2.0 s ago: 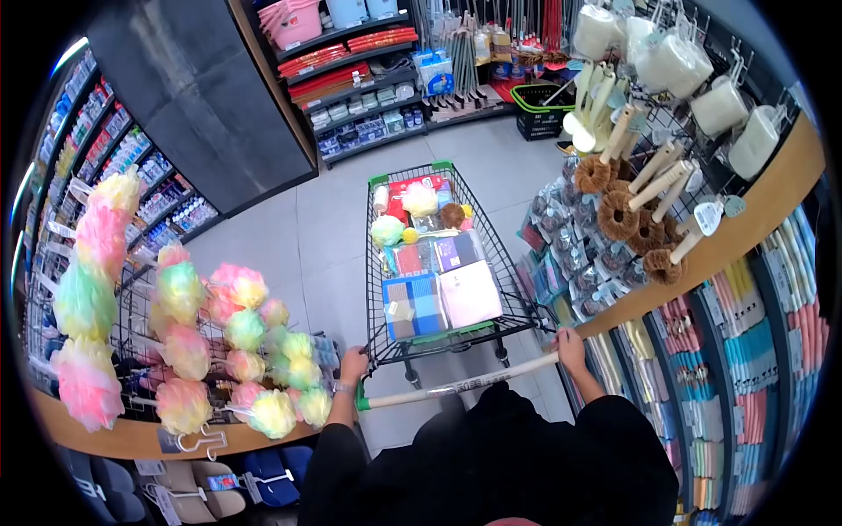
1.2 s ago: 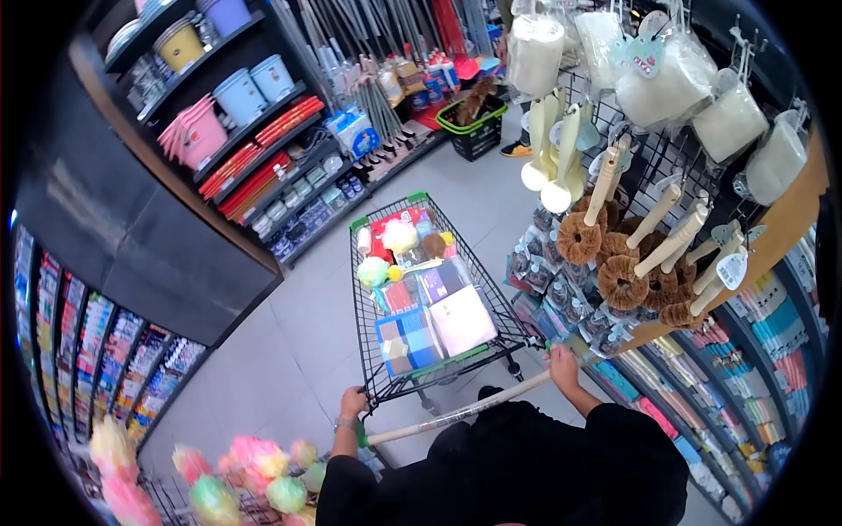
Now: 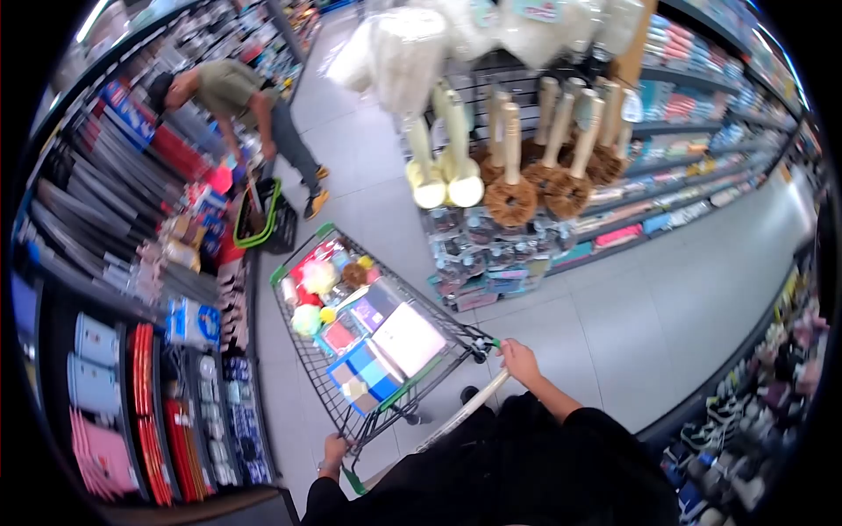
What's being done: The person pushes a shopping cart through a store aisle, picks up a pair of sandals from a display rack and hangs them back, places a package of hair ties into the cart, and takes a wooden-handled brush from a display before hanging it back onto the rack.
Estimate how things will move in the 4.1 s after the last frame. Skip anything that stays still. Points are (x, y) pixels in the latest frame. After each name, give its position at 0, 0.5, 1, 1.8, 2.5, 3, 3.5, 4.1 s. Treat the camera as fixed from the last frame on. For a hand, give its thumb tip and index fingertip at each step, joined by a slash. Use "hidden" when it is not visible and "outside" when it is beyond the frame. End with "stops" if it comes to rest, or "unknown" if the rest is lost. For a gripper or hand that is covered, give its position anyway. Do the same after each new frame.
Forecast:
shopping cart with green trim: (366, 331) (372, 356) (361, 392) (310, 405) (292, 426) (318, 480) outside outside
left hand: (346, 440)/(350, 441) (337, 442)/(341, 445) (325, 453)/(322, 457) (278, 443)/(280, 445) (254, 440)/(254, 442) (259, 460)/(262, 463) (269, 505)/(272, 507) (276, 521)/(279, 521)
right hand: (505, 343)/(502, 351) (501, 367)/(503, 374) (487, 425)/(494, 422) (425, 487)/(430, 483) outside outside outside outside

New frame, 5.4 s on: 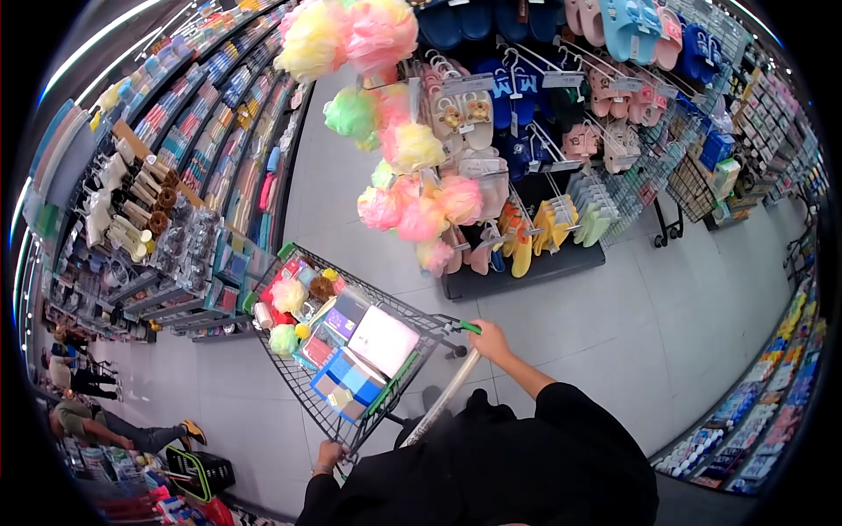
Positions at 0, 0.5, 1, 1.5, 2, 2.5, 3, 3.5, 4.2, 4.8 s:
shopping cart with green trim: (342, 345) (340, 335) (337, 324) (342, 318) (336, 308) (336, 305) (333, 301) stops
pair of white bear sandals on a hanger: (462, 118) (462, 118) (462, 118) (462, 118) (462, 118) (462, 118) (459, 105) (465, 101) (477, 208) (414, 318)
left hand: (339, 441)/(346, 446) (325, 432)/(331, 436) (307, 426)/(307, 422) (416, 406)/(407, 394) (413, 381)/(409, 370) (411, 369)/(404, 360) (405, 363)/(396, 357) (403, 367)/(394, 362) (399, 365)/(392, 356) (349, 315)/(363, 299)
right hand: (472, 331)/(472, 324) (460, 324)/(459, 318) (464, 338)/(459, 330) (461, 342)/(458, 332) (449, 319)/(451, 311) (496, 126)/(488, 129) (479, 102)/(464, 104) (486, 94)/(475, 94) (508, 193)/(480, 190) (426, 262)/(400, 282)

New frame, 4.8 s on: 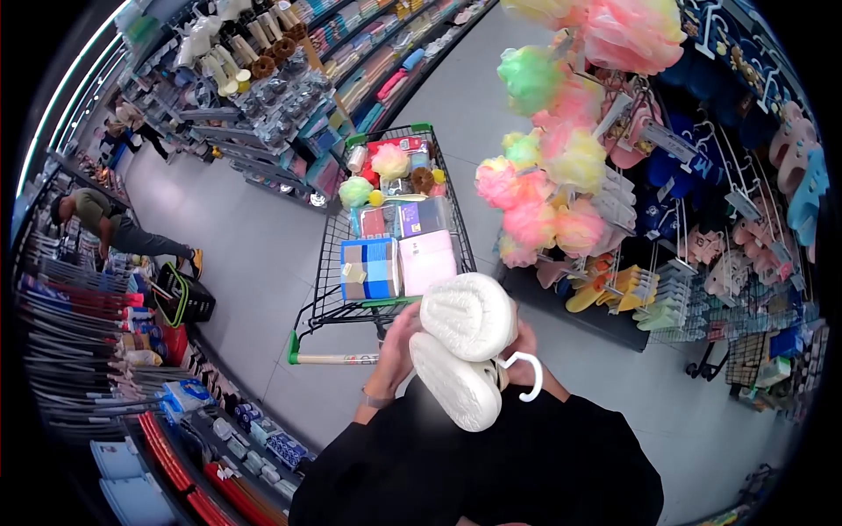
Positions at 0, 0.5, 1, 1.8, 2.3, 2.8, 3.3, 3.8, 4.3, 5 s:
pair of white bear sandals on a hanger: (463, 347) (461, 342) (463, 360) (472, 362) (470, 343) (456, 332) (453, 338) (452, 339) (439, 332) (468, 328)
left hand: (405, 315)/(429, 301) (405, 318)/(418, 308) (413, 324)/(438, 321) (404, 324)/(418, 319) (385, 373)/(400, 322) (416, 350)/(408, 305) (392, 340)/(400, 307) (384, 331)/(400, 306) (364, 325)/(383, 299) (457, 377)/(465, 347)
right hand: (513, 317)/(475, 311) (504, 309)/(475, 312) (501, 340)/(461, 332) (512, 339)/(470, 330) (507, 329)/(472, 318) (491, 349)/(462, 327) (482, 345)/(458, 329) (483, 347)/(456, 326) (497, 335)/(476, 327) (501, 343)/(463, 316)

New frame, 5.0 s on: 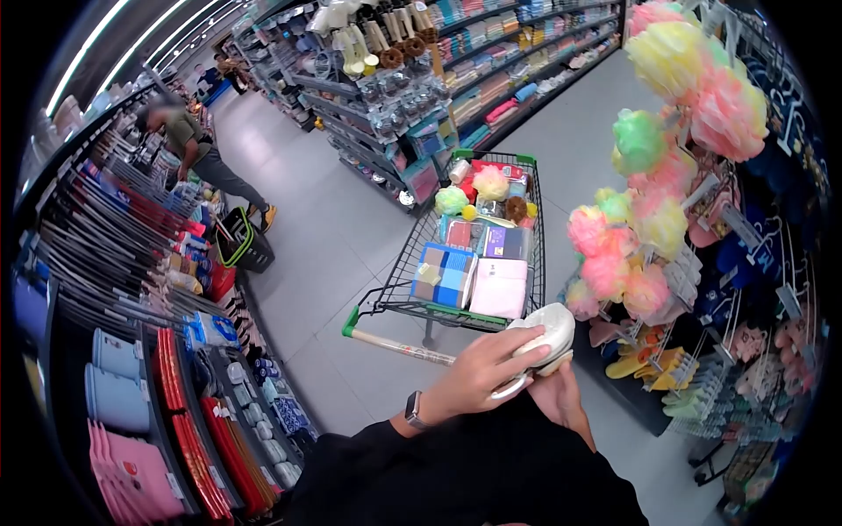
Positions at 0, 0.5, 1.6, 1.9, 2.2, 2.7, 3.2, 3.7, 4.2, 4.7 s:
pair of white bear sandals on a hanger: (537, 345) (532, 346) (561, 354) (563, 350) (562, 345) (568, 326) (559, 335) (567, 345) (614, 367) (639, 376)
left hand: (528, 376)/(548, 347) (527, 386)/(548, 362) (533, 416)/(560, 382) (543, 419)/(560, 376) (544, 400)/(549, 348) (528, 382)/(536, 359) (531, 386)/(537, 365) (523, 396)/(538, 388) (559, 397)/(573, 375) (593, 405)/(612, 386)
right hand: (569, 360)/(539, 331) (551, 365)/(536, 338) (600, 355)/(574, 333) (590, 346)/(569, 330) (580, 342)/(563, 329) (599, 329)/(573, 312) (593, 334)/(567, 318) (601, 345)/(577, 326) (636, 385)/(631, 363) (653, 398)/(641, 375)

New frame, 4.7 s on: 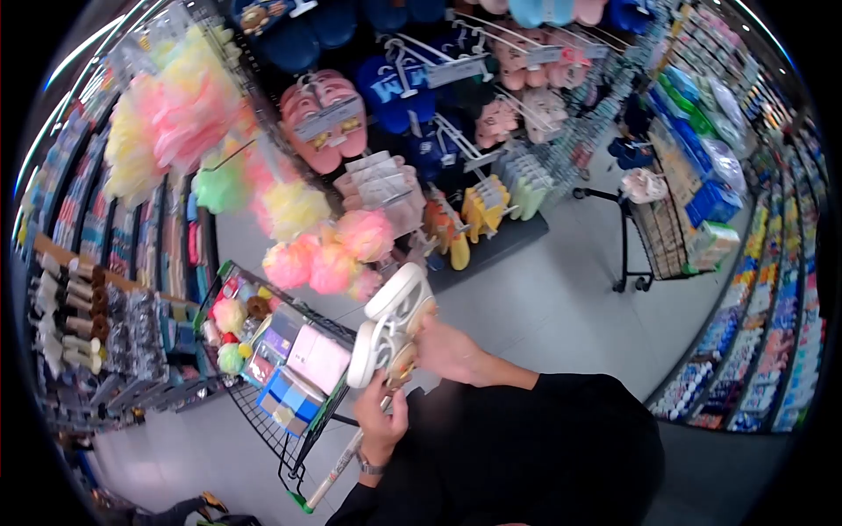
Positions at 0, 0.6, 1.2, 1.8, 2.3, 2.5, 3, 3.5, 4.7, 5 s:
shopping cart with green trim: (283, 358) (281, 354) (279, 343) (278, 333) (276, 334) (276, 336) (272, 340) hidden (250, 383) (247, 398)
pair of white bear sandals on a hanger: (392, 329) (406, 218) (367, 145) (344, 147) (352, 127) (351, 127) (347, 148) (336, 151) (336, 151) hidden
left hand: (397, 388)/(383, 367) (356, 394)/(345, 387) stops
right hand: (426, 319)/(398, 319) (445, 209)/(419, 209) (392, 131)/(378, 134) (368, 129)/(355, 135) (376, 110)/(362, 114) (377, 112)/(361, 117) (368, 130)/(354, 135) (388, 179)/(378, 171) (367, 393)/(370, 386) (366, 421)/(368, 410)

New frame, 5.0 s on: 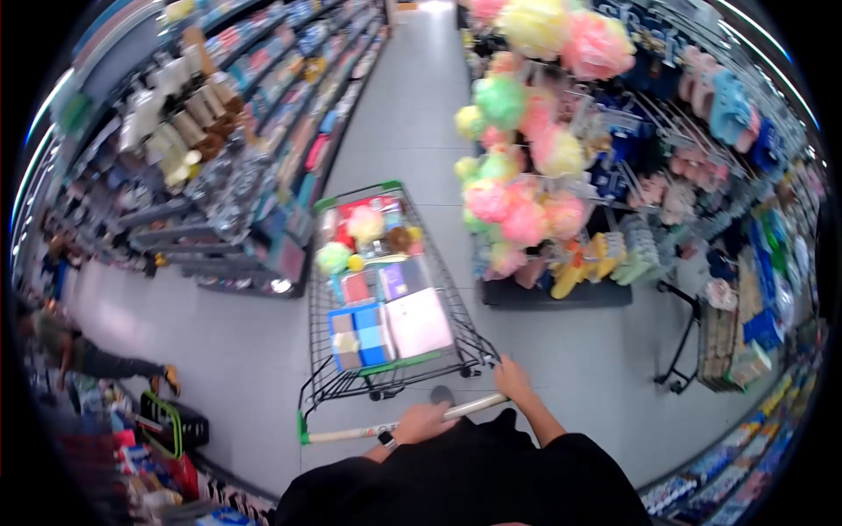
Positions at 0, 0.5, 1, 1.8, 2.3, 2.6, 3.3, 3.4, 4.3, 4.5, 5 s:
shopping cart with green trim: (384, 292) (372, 339) (349, 353) (282, 323) (256, 293) (266, 271) (246, 253) (257, 256) stops
left hand: (456, 421)/(444, 413) (373, 443)/(365, 447) (320, 442)/(319, 447) (243, 402)/(241, 406) (229, 373)/(225, 376) (224, 356)/(222, 358) (191, 323)/(195, 324) (187, 290)/(192, 292) (204, 297)/(208, 289) stops
right hand: (497, 367)/(501, 359) (487, 411)/(490, 401) (462, 427)/(462, 419) (391, 432)/(392, 429) (255, 376)/(257, 371) (256, 355)/(264, 358) (237, 335)/(240, 339) (235, 334)/(238, 336) (91, 259)/(90, 258) (86, 247)/(87, 250) (97, 248)/(92, 254)

